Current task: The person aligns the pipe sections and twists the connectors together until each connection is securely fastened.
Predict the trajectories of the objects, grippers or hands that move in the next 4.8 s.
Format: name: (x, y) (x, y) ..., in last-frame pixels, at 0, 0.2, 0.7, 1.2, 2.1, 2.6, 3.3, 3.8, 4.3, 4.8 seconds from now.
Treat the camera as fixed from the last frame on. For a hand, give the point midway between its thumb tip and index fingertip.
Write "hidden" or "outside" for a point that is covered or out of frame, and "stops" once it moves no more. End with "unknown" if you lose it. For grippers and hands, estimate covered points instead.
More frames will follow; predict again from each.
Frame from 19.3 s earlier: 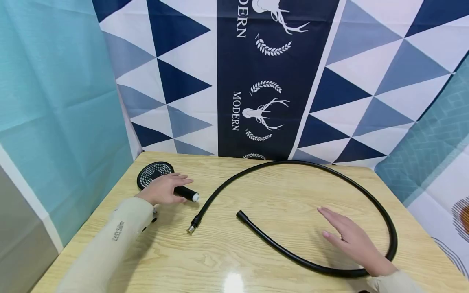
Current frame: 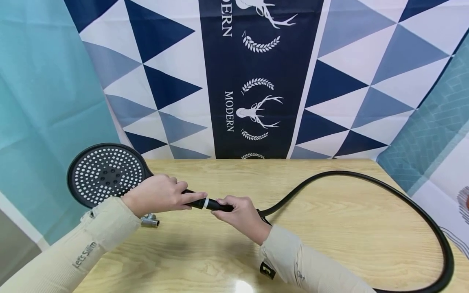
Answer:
black flexible shower hose: (398, 194) (399, 193) (401, 196) (400, 199) (404, 201) (403, 202) (404, 199) (407, 201) stops

